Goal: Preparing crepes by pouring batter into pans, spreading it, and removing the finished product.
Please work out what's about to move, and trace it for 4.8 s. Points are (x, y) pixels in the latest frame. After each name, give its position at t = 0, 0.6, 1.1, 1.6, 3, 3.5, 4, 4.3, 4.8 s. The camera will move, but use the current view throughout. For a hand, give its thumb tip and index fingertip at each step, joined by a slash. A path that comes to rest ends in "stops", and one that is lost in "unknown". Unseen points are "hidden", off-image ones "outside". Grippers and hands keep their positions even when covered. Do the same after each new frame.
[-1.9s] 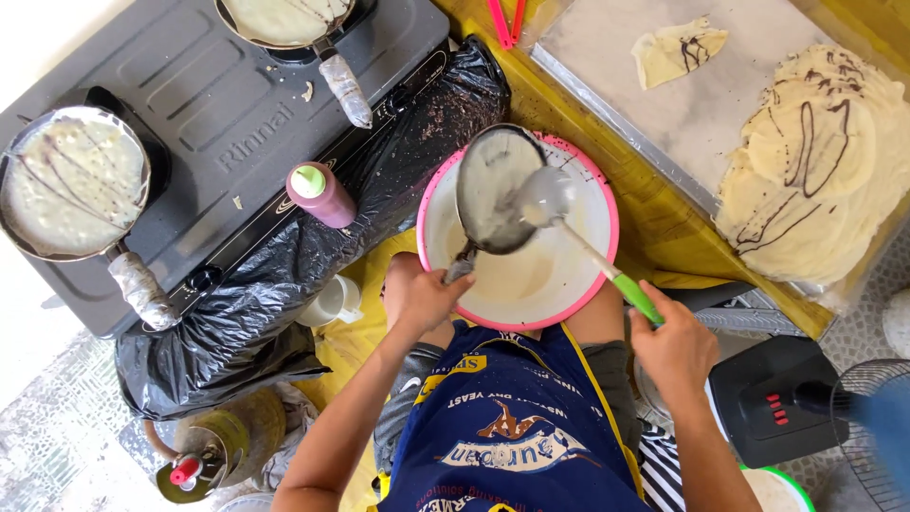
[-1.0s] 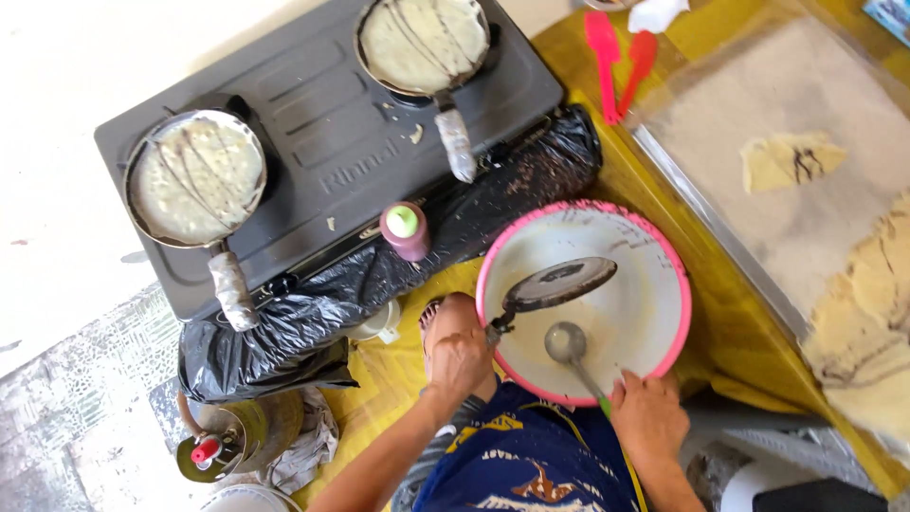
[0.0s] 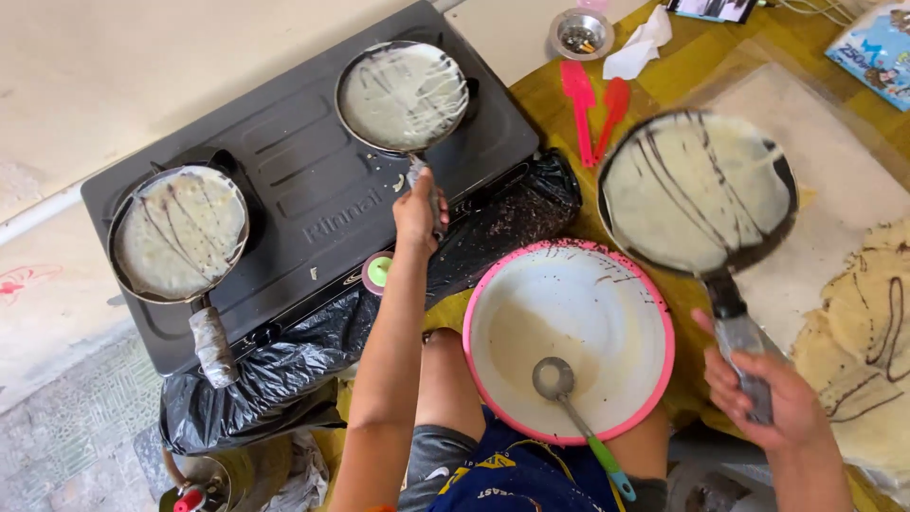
small frying pan with wrapped handle: (697, 192) outside outside (786, 234) (544, 265) (125, 327) (516, 334) (561, 346) (469, 292)
chocolate squeeze bottle with green cap: (378, 273) (378, 273) (378, 273) (378, 273) (378, 273) (364, 281) (600, 392) (638, 429) (607, 320)
chocolate-striped crepe: (694, 192) outside outside (871, 328) stops
left hand: (421, 172)/(437, 193) (430, 183)/(444, 198) (496, 318)/(541, 359) (700, 440)/(665, 370) (548, 425)/(543, 420) (276, 456)/(284, 450) (477, 428)/(462, 453) (517, 438)/(502, 453) (440, 417)/(447, 423)
right hand: (740, 360)/(698, 319) outside outside (767, 384)/(724, 391) (835, 371)/(846, 366) (337, 324)/(372, 264) (566, 419)/(576, 352) (604, 438)/(613, 382) (575, 322)/(616, 279)

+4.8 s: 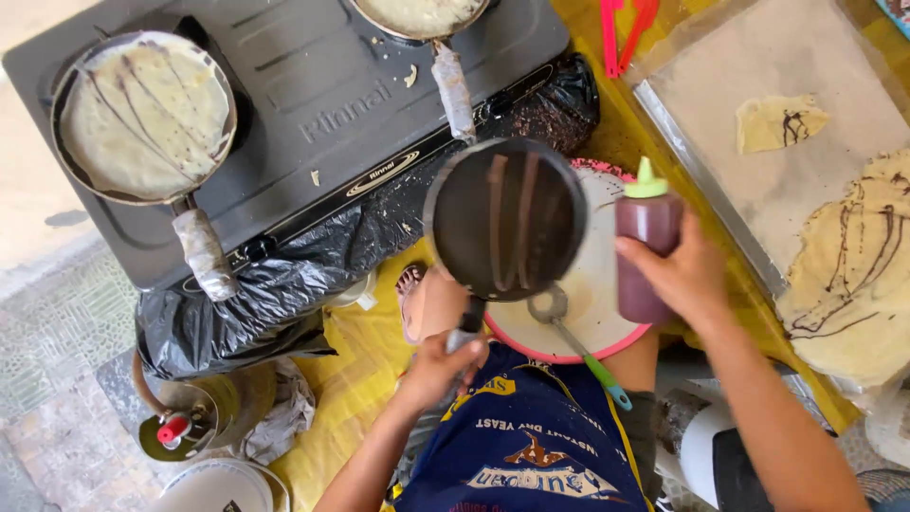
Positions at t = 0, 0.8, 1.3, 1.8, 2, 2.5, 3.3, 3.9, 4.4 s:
small frying pan with wrapped handle: (505, 219) (476, 202) (527, 226) (554, 242) (566, 240) (560, 222) (612, 278) (630, 286) (585, 249)
metal ladle with green handle: (576, 346) (575, 325) (579, 317) (639, 315) (640, 293) (684, 250) (682, 288) (699, 292) (613, 330)
chocolate squeeze bottle with green cap: (647, 249) (411, 189) stops
left hand: (476, 345)/(481, 351) (473, 350)/(464, 342) (482, 326)/(449, 336) (498, 307)/(495, 295) (512, 295)/(495, 315) (504, 298)/(503, 326) (566, 326)/(543, 344) (554, 360)/(540, 371) (513, 330)/(483, 326)
right hand: (623, 248)/(664, 206) (603, 358)/(606, 360) (617, 345)/(616, 327) (707, 369)/(705, 337) (705, 354)/(698, 324) (740, 326)/(738, 297) (726, 366)/(736, 337) (735, 374)/(756, 349) (649, 380)/(648, 371)

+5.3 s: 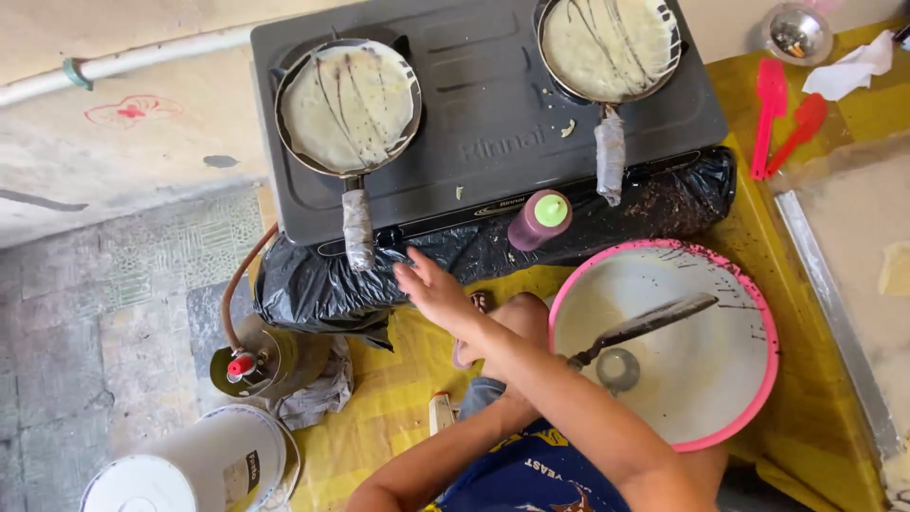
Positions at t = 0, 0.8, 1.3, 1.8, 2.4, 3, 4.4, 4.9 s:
small frying pan with wrapped handle: (657, 319) (348, 101) (358, 120) stops
small frying pan with wrapped handle: (348, 107) (763, 173) (897, 465) outside outside (741, 288) (660, 361) (458, 221)
chocolate squeeze bottle with green cap: (540, 220) (540, 220) (540, 220) (540, 220) (540, 220) (540, 220) (752, 436) (653, 280)
chocolate-striped crepe: (348, 107) (758, 169) (886, 458) hidden hidden outside stops
left hand: (561, 364)/(560, 351) (363, 199)/(378, 215) (295, 203)/(310, 207) (502, 323)/(456, 321) (569, 387)/(547, 376) outside/(697, 448) (591, 432)/(568, 429) (461, 370)/(451, 368)
right hand: (396, 265)/(412, 247) (798, 389)/(738, 333) outside outside outside (720, 443)/(678, 446) (722, 428)/(763, 387) (623, 291)/(672, 258)

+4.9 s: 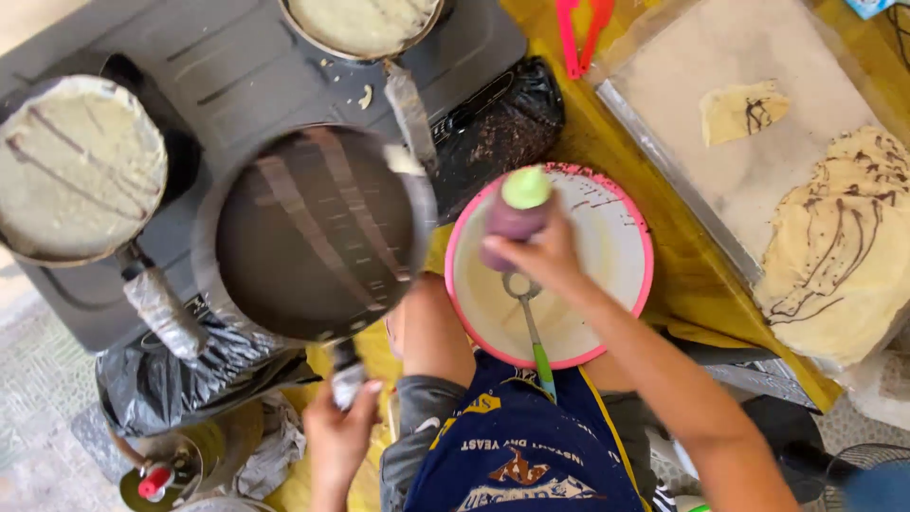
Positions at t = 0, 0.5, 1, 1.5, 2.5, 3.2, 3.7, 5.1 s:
small frying pan with wrapped handle: (313, 232) (261, 252) (484, 179) (736, 359) (587, 242) (404, 224) (500, 254) (561, 226)
metal ladle with green handle: (533, 330) (533, 330) (533, 330) (533, 330) (533, 330) (547, 318) (546, 314) (640, 270)
chocolate squeeze bottle with green cap: (518, 220) (467, 209) (423, 199) stops
red spatula: (596, 28) (596, 28) (631, 48) (780, 414) (651, 255) hidden hidden hidden
left hand: (375, 386)/(367, 386) (380, 407)/(369, 402) (494, 325)/(477, 320) (665, 418)/(643, 418) (548, 391)/(542, 392) (428, 379)/(415, 386) (472, 369)/(456, 381) (518, 298)/(505, 323)
right hand: (492, 244)/(526, 191) (615, 105)/(620, 78) (627, 57)/(642, 50) (770, 449)/(779, 432) (651, 298)/(659, 263) (558, 347)/(576, 340) (560, 362)/(571, 342) (724, 348)/(723, 312)

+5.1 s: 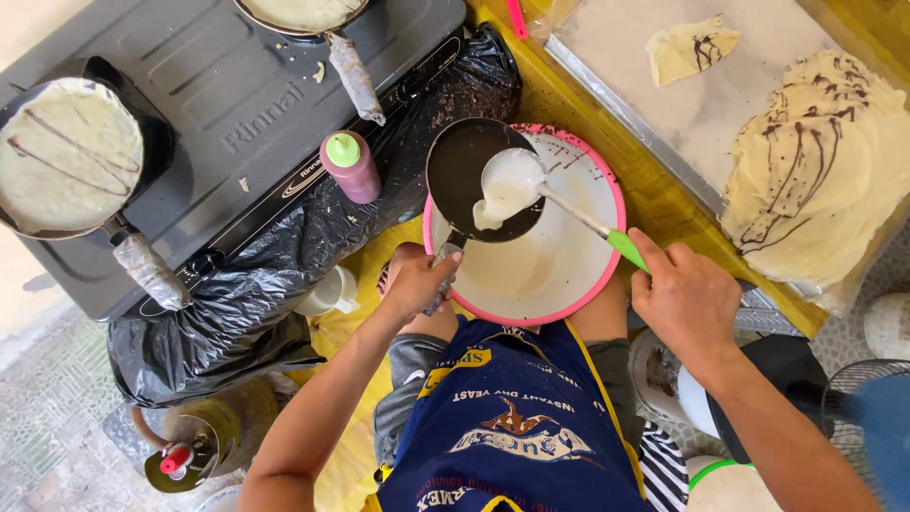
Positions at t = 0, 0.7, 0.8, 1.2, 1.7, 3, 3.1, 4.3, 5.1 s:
small frying pan with wrapped handle: (303, 9) (303, 9) (303, 9) (303, 9) (303, 9) (303, 9) (303, 9) (303, 9) (591, 124)
small frying pan with wrapped handle: (485, 179) (499, 154) (515, 144) (543, 223) (546, 224) (491, 209) (496, 211) (167, 174) outside
metal ladle with green handle: (572, 210) (592, 199) (594, 219) (600, 224) (625, 224) (545, 311) (547, 307) (522, 309) (522, 309)
chocolate-striped crepe: (303, 9) (303, 9) (303, 9) (303, 9) (303, 9) (303, 9) (303, 9) (303, 9) (591, 125)
left hand: (455, 256)/(449, 283) (484, 272)/(484, 281) (495, 264)/(495, 273) (511, 273)/(498, 300) (497, 314)/(488, 326) (414, 306)/(416, 328) (420, 309)/(422, 329) (222, 324)/(232, 338) (267, 63)/(287, 96)
right hand: (649, 267)/(640, 230) (690, 277)/(666, 239) (687, 294)/(664, 254) (661, 292)/(660, 252) (687, 301)/(692, 263) (575, 338)/(569, 329) (572, 331)/(579, 314) (325, 63)/(345, 85) (613, 256)/(586, 232)

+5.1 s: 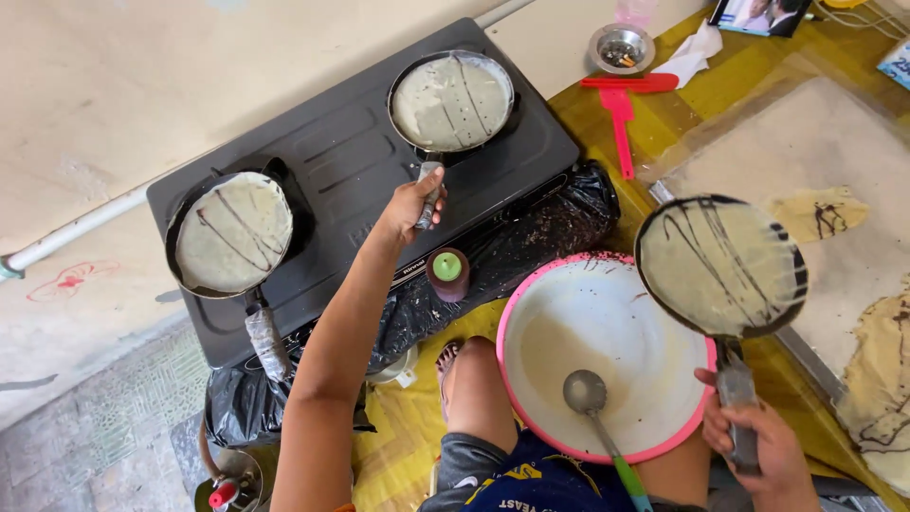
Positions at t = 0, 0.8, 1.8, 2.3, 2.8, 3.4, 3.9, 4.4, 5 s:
small frying pan with wrapped handle: (719, 266) outside (604, 234) (341, 305) (585, 354) (630, 368) (606, 338) (255, 311) (548, 327)
metal ladle with green handle: (606, 439) (606, 439) (606, 439) (606, 439) (606, 439) (606, 439) (606, 439) (606, 439) (617, 423)
chocolate squeeze bottle with green cap: (448, 274) (448, 274) (448, 274) (461, 274) (654, 405) (738, 460) (684, 426) (436, 275) (441, 279)
chocolate-striped crepe: (718, 266) hidden outside stops
left hand: (437, 168)/(442, 193) (527, 438)/(505, 444) (674, 478)/(666, 413) (389, 457)/(377, 459) (531, 448)/(514, 471) (566, 453)/(551, 465) (549, 435)/(528, 452) (351, 434)/(351, 440) (501, 445)/(477, 457)
right hand: (729, 412)/(700, 376) outside (683, 417)/(631, 397) (431, 296)/(470, 258) (638, 427)/(640, 368) (700, 459)/(734, 422) (649, 432)/(661, 375) (417, 302)/(439, 254) (654, 467)/(661, 459)

